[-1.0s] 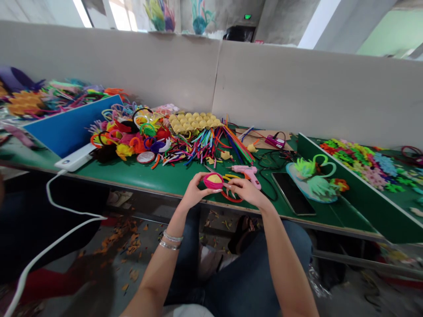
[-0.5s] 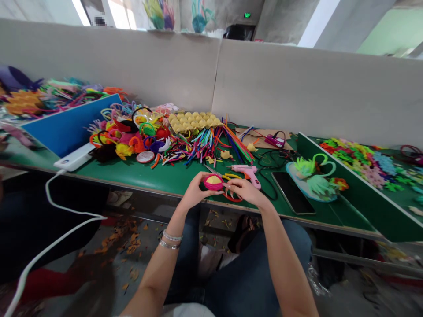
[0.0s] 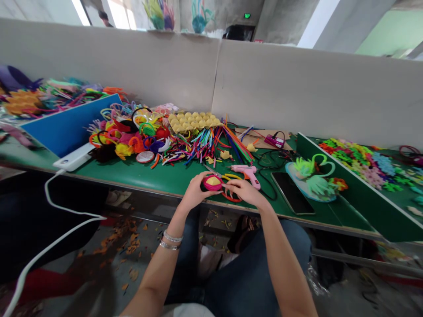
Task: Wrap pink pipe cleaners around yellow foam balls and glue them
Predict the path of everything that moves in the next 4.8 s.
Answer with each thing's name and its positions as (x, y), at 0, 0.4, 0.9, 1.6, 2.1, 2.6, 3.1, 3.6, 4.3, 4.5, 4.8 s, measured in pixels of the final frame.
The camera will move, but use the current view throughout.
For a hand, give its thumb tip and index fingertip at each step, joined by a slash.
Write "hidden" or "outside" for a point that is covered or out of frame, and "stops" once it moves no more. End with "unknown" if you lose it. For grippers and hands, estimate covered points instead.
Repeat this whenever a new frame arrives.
left hand: (220, 193)/(214, 175) (218, 190)/(214, 177) (217, 188)/(216, 173) (216, 185)/(211, 174) (215, 184)/(210, 173) (216, 188)/(210, 178) (216, 190)/(216, 172) (214, 189)/(219, 176) (215, 186)/(218, 173) (214, 186)/(215, 168) (211, 187)/(218, 173)
right hand: (223, 185)/(228, 192) (222, 185)/(226, 192) (222, 183)/(226, 192) (222, 180)/(223, 190) (220, 182)/(224, 194) (219, 183)/(224, 195) (219, 182)/(223, 195) (218, 182)/(223, 195) (219, 180)/(222, 193) (219, 180)/(218, 189) (218, 181)/(217, 190)

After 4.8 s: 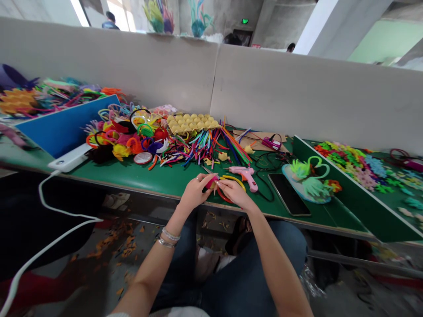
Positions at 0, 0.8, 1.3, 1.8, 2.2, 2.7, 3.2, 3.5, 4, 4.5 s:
yellow foam ball wrapped in pink pipe cleaner: (212, 182) (205, 174) (204, 175) (206, 176) (208, 176) (205, 175) (207, 176) stops
pink hot glue gun: (245, 173) (245, 173) (244, 172) (245, 172) (250, 163) (242, 162) (232, 167) stops
left hand: (209, 189)/(216, 174) (206, 175)/(201, 170) (206, 177)/(201, 171) (210, 179)/(204, 171) (211, 180)/(205, 173) (211, 177)/(204, 170) (212, 179)/(205, 171) (214, 180)/(206, 172) stops
right hand: (216, 182)/(215, 191) (252, 169)/(255, 168) (242, 178)/(254, 176) (242, 179)/(252, 176) (248, 175)/(262, 166) (239, 173)/(248, 168) (233, 177)/(240, 171) stops

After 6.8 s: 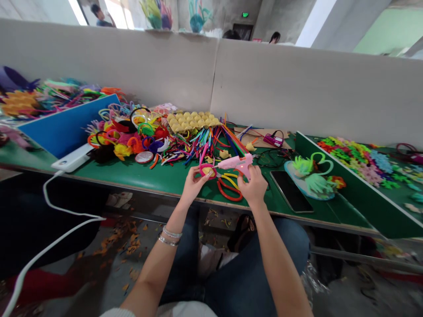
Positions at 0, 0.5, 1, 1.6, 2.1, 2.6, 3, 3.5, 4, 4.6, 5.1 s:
pink hot glue gun: (237, 164) (237, 164) (236, 164) (235, 165) (235, 167) (250, 159) (238, 164) (237, 165) (237, 165) (238, 165) (249, 159)
right hand: (241, 174)/(246, 165) (242, 174)/(245, 165) (241, 175)/(244, 166) (242, 175)/(243, 167) (241, 175)/(243, 169) (250, 169)/(258, 164) (238, 171)/(245, 166) (241, 174)/(244, 167) (243, 174)/(246, 166) (243, 173)/(245, 168) (246, 167)/(258, 161)

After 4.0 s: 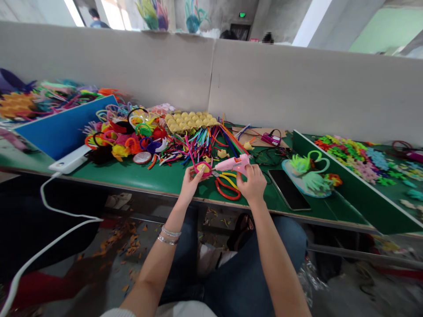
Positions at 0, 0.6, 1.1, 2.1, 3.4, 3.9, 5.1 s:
yellow foam ball wrapped in pink pipe cleaner: (204, 170) (205, 171) (207, 173) (205, 170) (201, 167) (205, 169) (214, 173)
pink hot glue gun: (235, 164) (236, 164) (247, 158) (245, 168) stops
left hand: (203, 170)/(199, 167) (205, 172)/(200, 168) (205, 174)/(202, 169) (208, 175)/(203, 168) (195, 167)/(198, 165) (207, 173)/(203, 165) (211, 179)/(214, 166)
right hand: (240, 172)/(243, 165) (241, 172)/(242, 167) (244, 166)/(255, 159) (259, 166)/(265, 159) (277, 189)/(293, 185) (257, 168)/(262, 162) (222, 177)/(224, 175)

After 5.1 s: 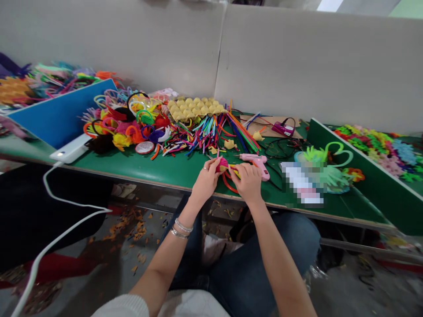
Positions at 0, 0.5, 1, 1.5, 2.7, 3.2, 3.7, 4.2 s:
left hand: (218, 172)/(221, 158) (219, 172)/(222, 158) (219, 172)/(220, 158) (218, 171)/(218, 158) (218, 172)/(221, 159) (219, 173)/(221, 160) (219, 174)/(221, 161) (220, 176)/(216, 165)
right hand: (230, 170)/(233, 168) (228, 171)/(234, 172) (229, 171)/(232, 171) (229, 171)/(231, 173) (232, 173)/(233, 177) (231, 171)/(234, 179) (232, 171)/(235, 179) (232, 172)/(237, 180)

